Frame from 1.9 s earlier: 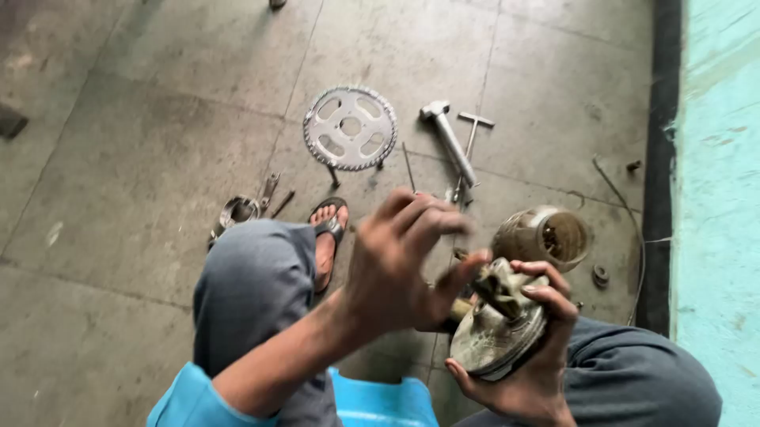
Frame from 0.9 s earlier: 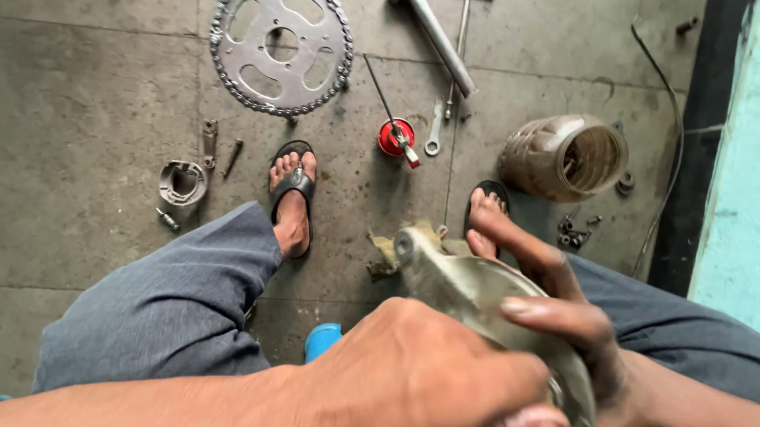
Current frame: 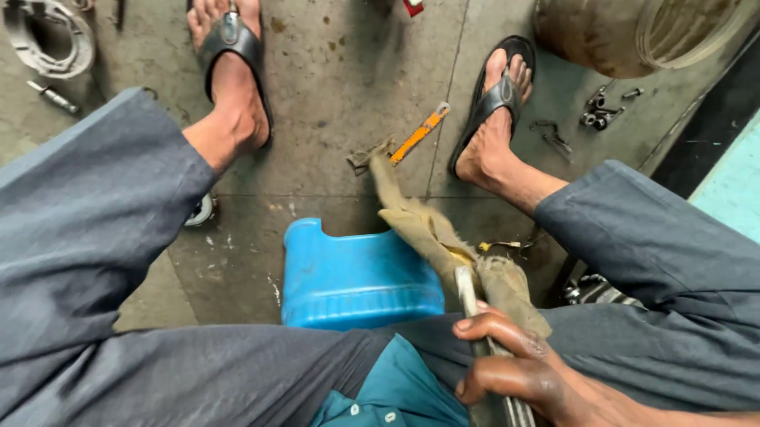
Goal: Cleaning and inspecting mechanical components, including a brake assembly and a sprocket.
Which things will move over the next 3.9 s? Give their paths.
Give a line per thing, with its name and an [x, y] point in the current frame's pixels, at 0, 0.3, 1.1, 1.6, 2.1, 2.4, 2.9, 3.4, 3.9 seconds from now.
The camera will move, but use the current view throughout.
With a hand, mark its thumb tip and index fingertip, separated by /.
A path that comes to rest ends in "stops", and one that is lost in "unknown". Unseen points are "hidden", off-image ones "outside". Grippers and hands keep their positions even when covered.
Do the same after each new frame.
metal brake backing plate: [496, 368] [526, 357] [569, 409] outside [567, 422] [555, 396] [284, 288] [442, 303] [461, 329]
olive cleaning rag: [457, 251] [476, 232] [476, 299] [471, 401] [465, 418] [460, 419] [345, 255] [402, 342] [446, 388]
small dark ring: hidden hidden outside outside outside outside outside [417, 370] outside
right hand: outside/[479, 382] [537, 410]/[518, 379] outside/[553, 419] outside outside/[580, 388] outside/[580, 374] [475, 380]/[444, 332] [428, 374]/[417, 320] [481, 422]/[461, 389]

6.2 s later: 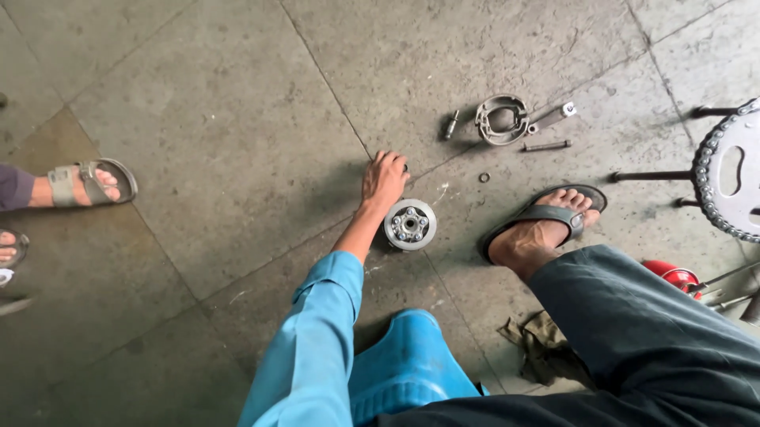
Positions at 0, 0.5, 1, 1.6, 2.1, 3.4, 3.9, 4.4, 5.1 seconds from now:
small dark ring: [405, 170] [411, 132] [411, 132] [411, 132] [411, 132] hidden hidden hidden hidden
left hand: [408, 172]/[405, 159] outside/[727, 414] outside outside outside outside outside outside outside

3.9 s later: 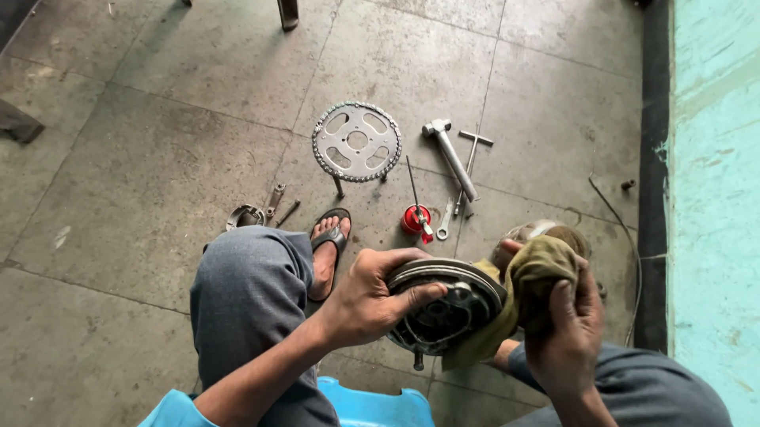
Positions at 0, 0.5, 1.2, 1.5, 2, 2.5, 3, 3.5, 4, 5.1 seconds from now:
metal brake backing plate: [444, 306] [454, 322] [431, 277] [433, 288] [425, 283] [433, 287] [435, 286] [465, 300] [465, 301] [460, 325]
olive cleaning rag: [532, 285] [488, 306] [535, 294] [541, 288] [458, 304] [486, 306] [442, 304] [468, 364] [519, 365] [514, 373]
left hand: [441, 295]/[447, 276] [450, 328]/[444, 300] [420, 255]/[404, 264] [430, 268]/[406, 276] [435, 271]/[425, 265] [431, 267]/[435, 253] [432, 274]/[444, 250] [464, 345]/[478, 326] [472, 367]/[497, 357] [468, 382]/[479, 362]
right hand: [567, 278]/[545, 246] [464, 355]/[459, 297] [535, 298]/[538, 286] [603, 308]/[620, 300] [450, 372]/[471, 350] [512, 316]/[523, 308] [462, 283]/[470, 272] [486, 360]/[508, 334] [517, 359]/[534, 343] [503, 389]/[528, 352]

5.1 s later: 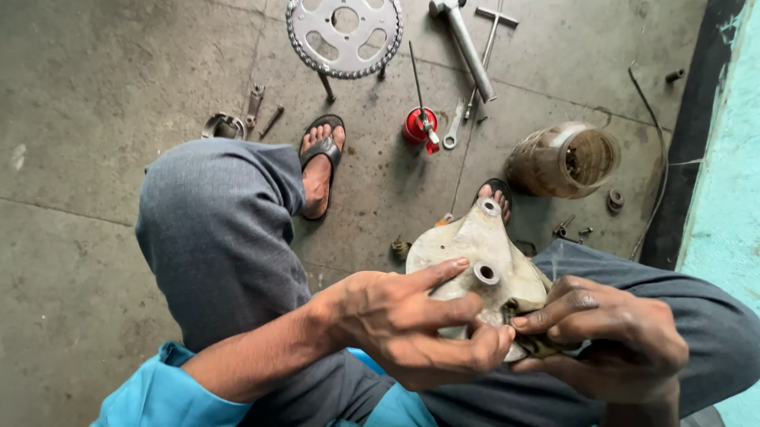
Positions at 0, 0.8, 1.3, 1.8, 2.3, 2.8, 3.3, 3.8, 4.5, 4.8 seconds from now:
metal brake backing plate: [477, 280] [455, 266] [523, 235] [432, 199] [427, 200] [417, 195] [445, 199] [427, 204] [446, 201] [446, 197]
olive cleaning rag: [540, 342] [555, 314] [444, 276] [473, 271] [500, 289] [449, 270] [468, 278] [480, 281] [461, 275] [461, 272]
left hand: [481, 347]/[498, 328] [446, 318]/[467, 307] [485, 397]/[366, 140] [324, 157]/[458, 118] [331, 154]/[448, 118] [332, 173]/[440, 116] [382, 169]/[464, 148] [358, 156]/[451, 129] [392, 166]/[462, 150] [390, 160]/[456, 142]
right hand: [523, 358]/[562, 320] [568, 260]/[555, 262] [596, 234]/[547, 216] [484, 229]/[491, 210] [536, 286]/[554, 267] [441, 273]/[468, 251] [464, 257]/[481, 244] [499, 250]/[508, 249] [474, 242]/[478, 249] [458, 252]/[496, 263]

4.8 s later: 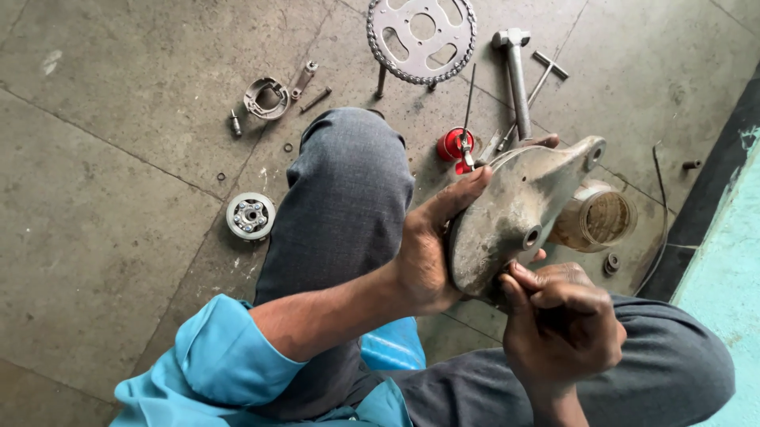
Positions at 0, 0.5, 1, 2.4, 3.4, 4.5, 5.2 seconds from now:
metal brake backing plate: [513, 218] [508, 222] [509, 221] [524, 235] [504, 230] [504, 223] [502, 223]
olive cleaning rag: [508, 292] [517, 289] [552, 301] [509, 301] [478, 312] [526, 304] [501, 284]
left hand: [473, 171]/[531, 170] [468, 175]/[524, 181] [455, 168]/[522, 170] [472, 195]/[504, 194] [484, 216]/[531, 168] [464, 168]/[520, 173] [466, 175]/[510, 182]
right hand: [508, 273]/[546, 290] [499, 318]/[511, 309] [593, 309]/[612, 320] [511, 291]/[551, 317] [506, 279]/[530, 323] [550, 292]/[568, 299] [507, 275]/[523, 268]

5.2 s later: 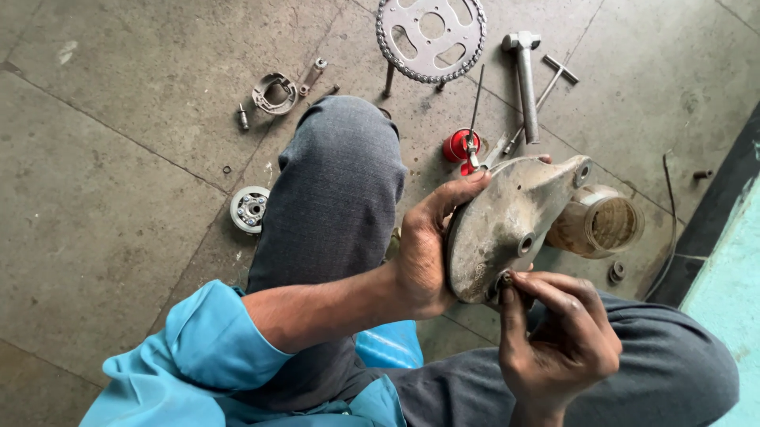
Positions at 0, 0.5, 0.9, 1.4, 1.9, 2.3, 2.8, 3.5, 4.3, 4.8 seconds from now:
metal brake backing plate: [508, 228] [508, 232] [510, 229] [512, 232] [505, 247] [502, 244] [508, 251] [499, 233] [507, 238] [514, 240]
olive cleaning rag: [505, 289] [503, 296] [408, 244] [425, 247] [481, 321] [508, 303] [410, 254] [512, 300] [473, 321] [496, 332]
left hand: [473, 177]/[518, 186] [485, 183]/[541, 177] [489, 187]/[529, 198] [510, 225]/[535, 169] [492, 222]/[524, 199] [480, 196]/[524, 194] [494, 205]/[539, 199] [482, 197]/[521, 189] [502, 232]/[536, 176] [470, 193]/[510, 200]
right hand: [510, 281]/[527, 273] [509, 287]/[517, 281] [508, 281]/[517, 271] [504, 274]/[513, 277] [500, 309]/[506, 309] [521, 299]/[526, 290] [508, 297]/[520, 291] [505, 292]/[492, 280] [491, 303]/[498, 288] [530, 344]/[545, 338]

